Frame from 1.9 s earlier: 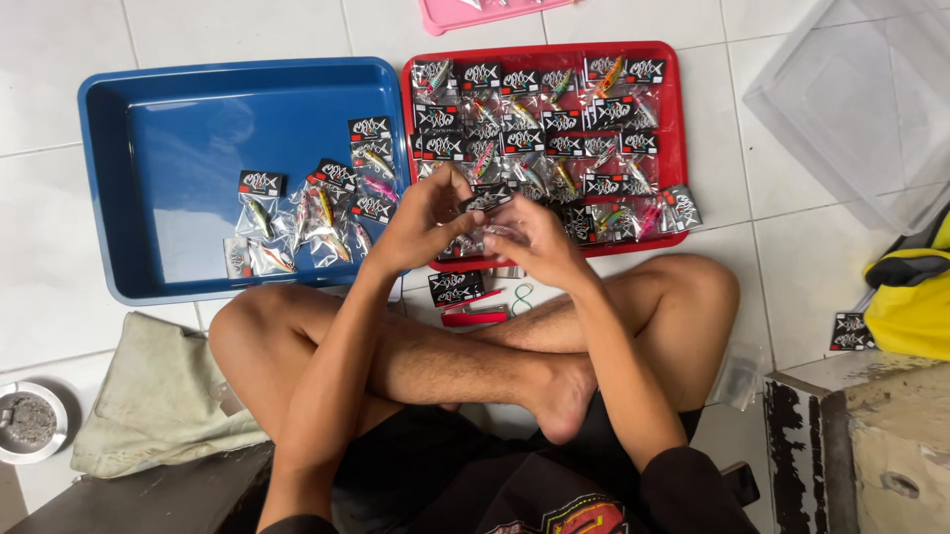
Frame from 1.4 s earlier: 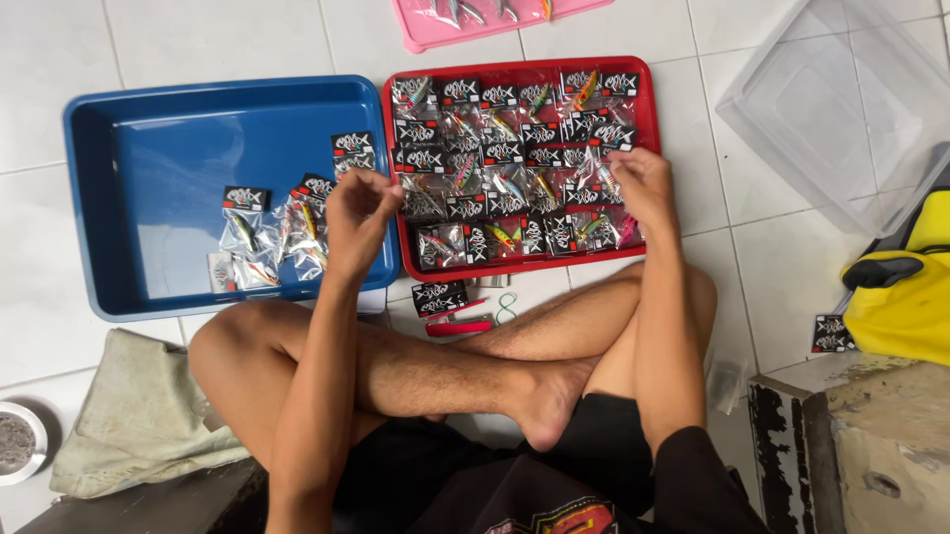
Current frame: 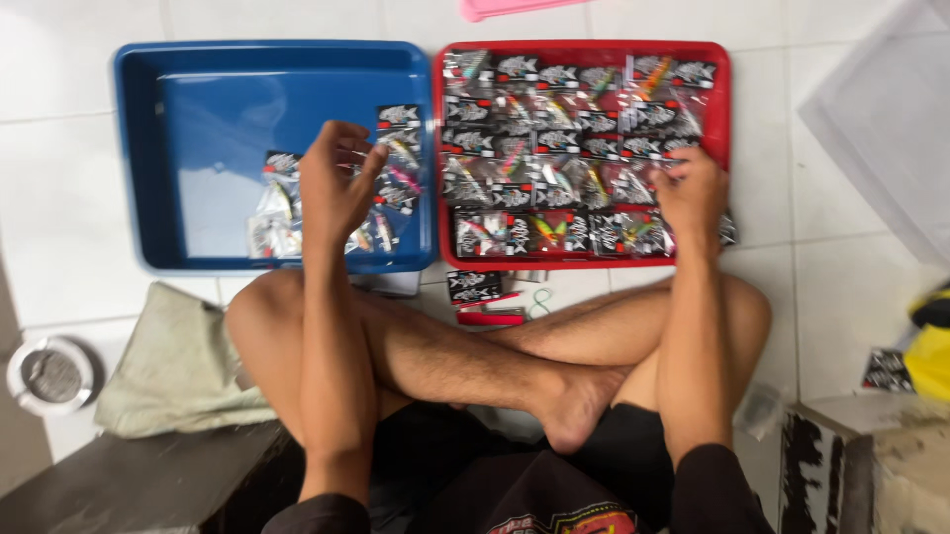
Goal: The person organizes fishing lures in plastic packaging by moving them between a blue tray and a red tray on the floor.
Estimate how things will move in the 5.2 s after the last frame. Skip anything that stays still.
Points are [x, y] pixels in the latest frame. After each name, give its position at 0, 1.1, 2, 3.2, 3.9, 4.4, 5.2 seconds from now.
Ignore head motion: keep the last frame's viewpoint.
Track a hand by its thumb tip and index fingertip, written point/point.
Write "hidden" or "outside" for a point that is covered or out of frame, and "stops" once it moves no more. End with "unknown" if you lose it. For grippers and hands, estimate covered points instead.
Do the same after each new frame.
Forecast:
packaged silver-pink fishing lure: [386, 225] [397, 214] [606, 135] [694, 87] stops
packaged yellow-silver fishing lure: [399, 136] [399, 136] [399, 136] [399, 136] [399, 136] [491, 133] [588, 70]
left hand: [384, 148]/[364, 138] [389, 199]/[375, 183] [518, 194]/[516, 182] [401, 154]/[369, 111] [382, 137]/[355, 115] [479, 155]/[464, 114] [395, 97]/[390, 94]
right hand: [656, 172]/[670, 156] [658, 174]/[664, 162] [598, 161]/[593, 146] [698, 97]/[721, 91] [698, 96]/[714, 89] [656, 115]/[659, 96] [613, 79]/[606, 69]

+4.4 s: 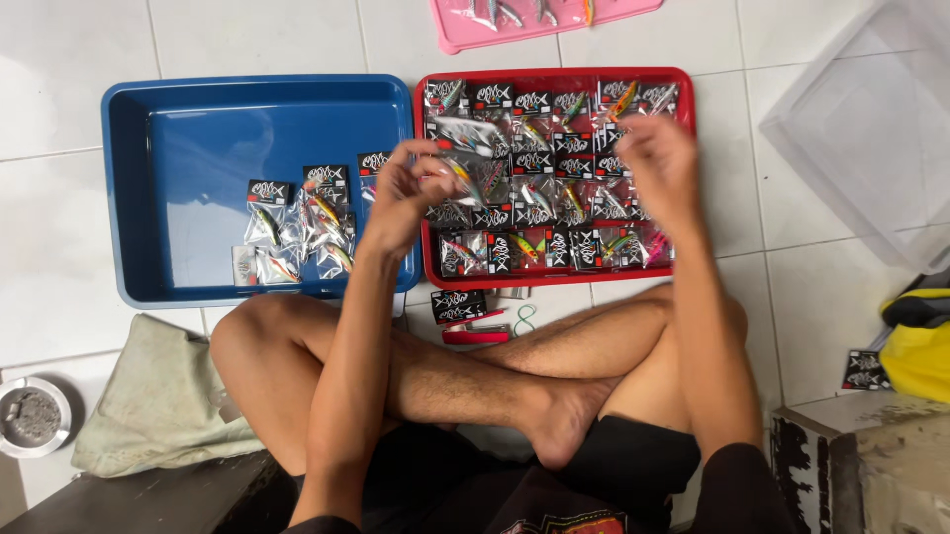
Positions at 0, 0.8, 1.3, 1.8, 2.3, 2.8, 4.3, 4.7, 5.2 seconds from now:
packaged yellow-silver fishing lure: [466, 163] [558, 102] [535, 118] stops
packaged orange-yellow fishing lure: [325, 199] [325, 199] [325, 199] [325, 199] [325, 199] [325, 199] [626, 175] [620, 189] [582, 190]
left hand: [455, 184]/[439, 146] [373, 133]/[368, 130] [324, 123]/[319, 129] [399, 188]/[353, 155] [371, 193]/[350, 159] [380, 186]/[369, 167] [409, 169]/[392, 161] [362, 169]/[339, 169] [361, 223]/[338, 194]
right hand: [619, 141]/[621, 124] [579, 109]/[572, 101] [548, 120]/[542, 106] [559, 116]/[546, 106] [534, 245]/[525, 235] [527, 250]/[518, 238] [616, 192]/[611, 182] [621, 185]/[620, 180] [582, 203]/[585, 182]

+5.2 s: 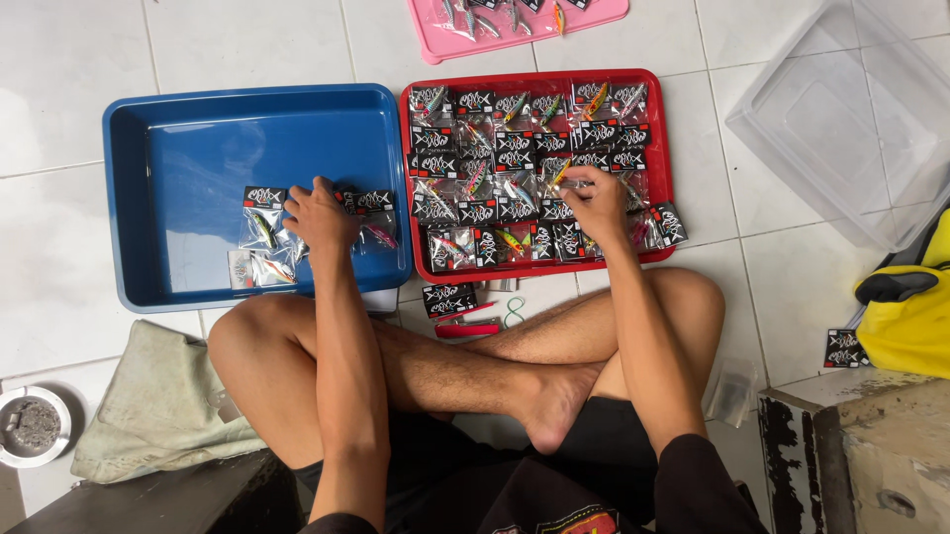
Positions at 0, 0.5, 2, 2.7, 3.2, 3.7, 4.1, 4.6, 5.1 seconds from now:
packaged silver fishing lure: [335, 215] [336, 212] [695, 128] [599, 164] [606, 152] [598, 160] stops
packaged reddish fishing lure: hidden hidden hidden [335, 216] [335, 216] [333, 206] [346, 197] [423, 175] [528, 158]
left hand: [352, 223]/[330, 195] [333, 207]/[328, 186] [368, 155]/[357, 150] [343, 235]/[313, 206] [337, 244]/[314, 214] [333, 234]/[309, 205] [353, 200]/[321, 191] [416, 179]/[405, 183] [389, 178]/[365, 164]
right hand: [561, 193]/[563, 173] [557, 190]/[567, 170] [677, 153]/[676, 151] [611, 188]/[615, 177] [635, 157]/[635, 148] [609, 168]/[615, 152] [607, 163]/[616, 151] [517, 205]/[516, 188] [537, 183]/[532, 174]

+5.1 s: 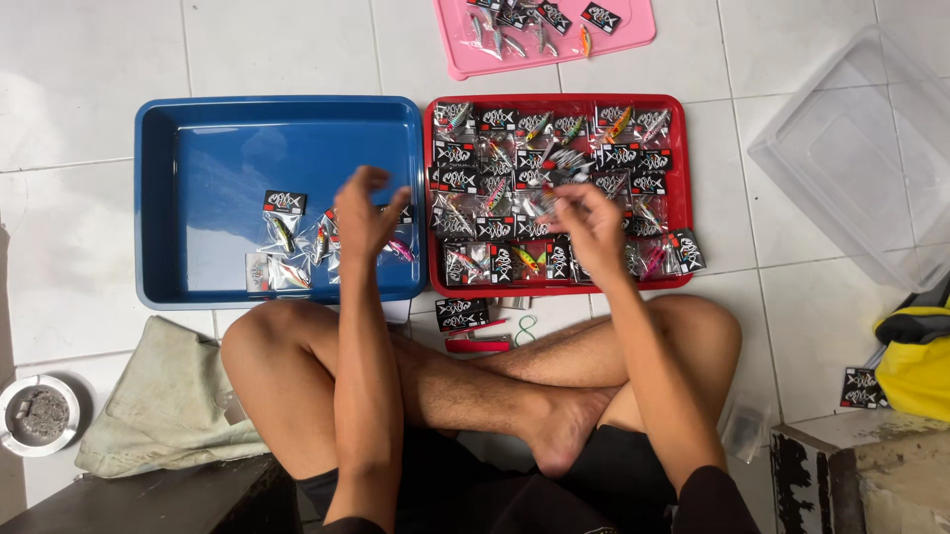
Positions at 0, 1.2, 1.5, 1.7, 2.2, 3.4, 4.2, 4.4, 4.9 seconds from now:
packaged reddish fishing lure: [551, 179] [499, 130] stops
packaged bright pink fishing lure: [398, 239] [398, 239] [398, 239] [398, 239] [394, 222] [687, 251] [670, 251] stops
left hand: [411, 191]/[388, 177] [388, 207]/[359, 185] [382, 221]/[371, 191] [389, 225]/[386, 199] [405, 225]/[395, 213] [446, 198]/[429, 180] [619, 318]/[624, 282] [624, 314]/[626, 271] [635, 308]/[634, 279]
right hand: [559, 206]/[554, 196] [506, 124]/[502, 120] [530, 128]/[499, 126] [541, 143]/[521, 136] [499, 257]/[491, 247] [685, 249]/[692, 254] [680, 263]/[701, 246] [686, 262]/[703, 249] [691, 260]/[706, 250]

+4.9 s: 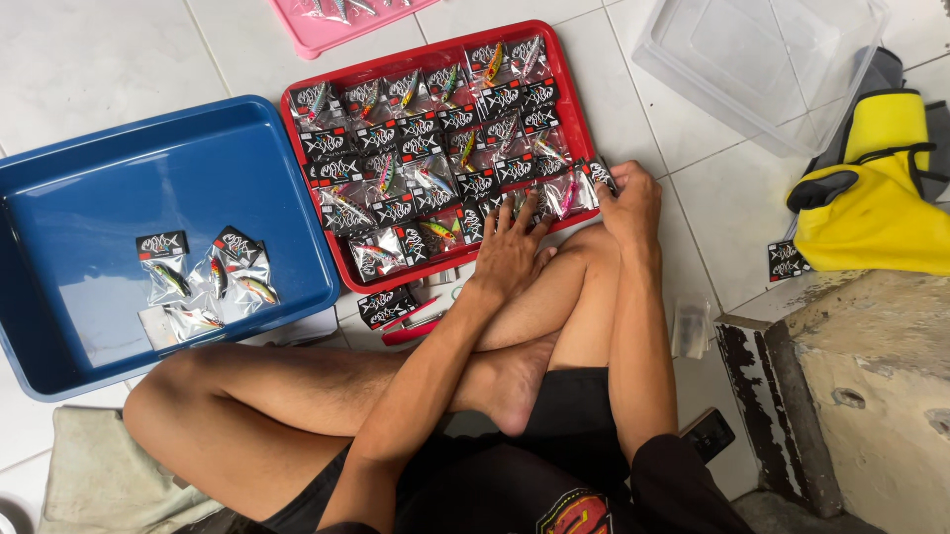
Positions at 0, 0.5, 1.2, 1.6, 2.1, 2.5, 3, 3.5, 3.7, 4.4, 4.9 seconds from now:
packaged red-headed fishing lure: [220, 267] [220, 267] [220, 259] [220, 254] [207, 247] [316, 212] [364, 221] [388, 123] [382, 121] [358, 133] [358, 133]
packaged gold-orange fishing lure: [254, 279] [254, 279] [254, 279] [254, 279] [254, 279] [254, 279] [254, 279] [254, 279] [254, 279] [252, 264] [366, 258]
left hand: [554, 250]/[548, 221] [552, 254]/[548, 221] [234, 216]/[209, 203] [220, 248]/[198, 229] [213, 247]/[193, 239] [316, 205]/[299, 205] [359, 224]/[351, 219] [184, 255]/[141, 260] [247, 253]/[214, 252] [262, 276]/[207, 246] [358, 256]/[358, 264]
right hand: [599, 185]/[611, 172] [585, 193]/[614, 160] [577, 181]/[615, 158] [579, 188]/[608, 155] [586, 185]/[610, 154] [444, 222]/[443, 186] [390, 231]/[379, 226] [390, 112]/[399, 96] [389, 113]/[397, 94] [377, 266]/[370, 241] [382, 282]/[374, 265]

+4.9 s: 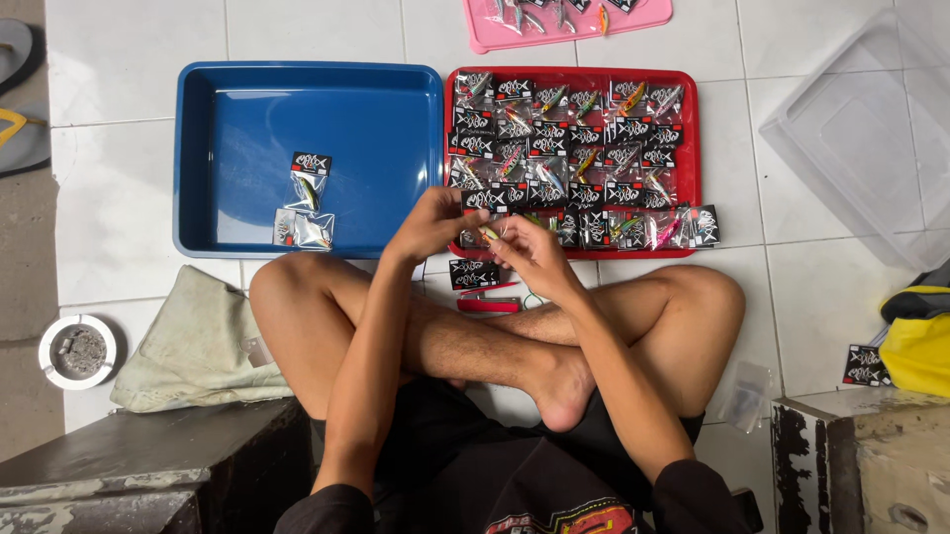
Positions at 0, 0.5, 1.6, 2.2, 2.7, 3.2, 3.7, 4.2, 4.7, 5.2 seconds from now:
packaged gold-orange fishing lure: [491, 218] [610, 180] [657, 159] [570, 188] [503, 225] [408, 223] [389, 224] [399, 226] stops
packaged green fishing lure: [309, 182] [309, 182] [343, 177] [366, 162] [368, 160] [355, 133] [376, 130] [479, 160] [512, 220] [513, 208]
left hand: [483, 216]/[479, 223] [328, 193]/[282, 173] [376, 204]/[327, 172] [357, 170]/[333, 164] [372, 178]/[345, 158] [355, 147]/[353, 144] [376, 138]/[371, 137] [473, 168]/[473, 161] [499, 210]/[504, 206] [502, 211]/[504, 210]
right hand: [492, 245]/[488, 230] [601, 210]/[604, 195] [639, 186]/[646, 171] [567, 218]/[570, 202] [522, 254]/[517, 236] [436, 228]/[424, 219] [398, 222]/[398, 206] [520, 193]/[515, 178] [524, 219]/[514, 212] [510, 236]/[514, 212]

